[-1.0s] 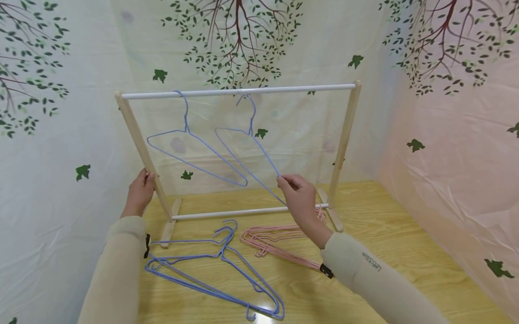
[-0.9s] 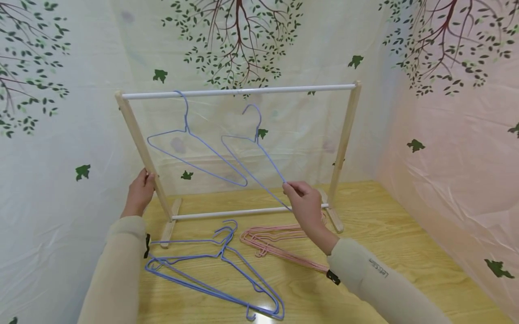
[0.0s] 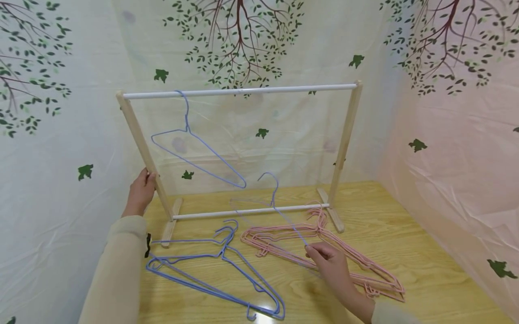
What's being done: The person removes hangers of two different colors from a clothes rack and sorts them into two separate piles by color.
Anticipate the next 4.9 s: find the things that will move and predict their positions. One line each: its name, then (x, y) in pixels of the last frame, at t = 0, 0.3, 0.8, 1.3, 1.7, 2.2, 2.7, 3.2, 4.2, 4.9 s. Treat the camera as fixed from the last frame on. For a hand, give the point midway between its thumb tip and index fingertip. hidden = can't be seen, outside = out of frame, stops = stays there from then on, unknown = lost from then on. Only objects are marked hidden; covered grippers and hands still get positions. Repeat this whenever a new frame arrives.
blue wire hanger: (274, 229) (271, 248) (230, 265) (215, 264) (218, 266) (218, 272) stops
right hand: (306, 248) (306, 268) (274, 279) (253, 276) (255, 274) (254, 278) (250, 242) (229, 182) (208, 169) (223, 159)

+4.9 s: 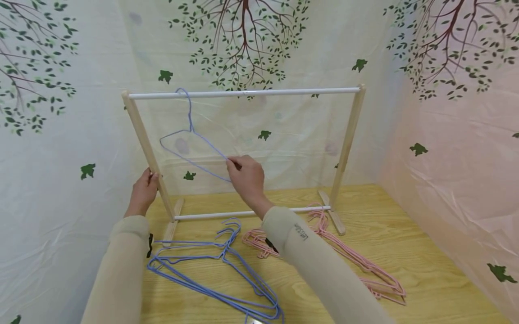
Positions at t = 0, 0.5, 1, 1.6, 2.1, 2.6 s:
blue wire hanger: (197, 153) (208, 152) (213, 189) (222, 236) (213, 259) (220, 270)
right hand: (228, 160) (243, 165) (255, 204) (265, 251) (251, 268) (253, 280)

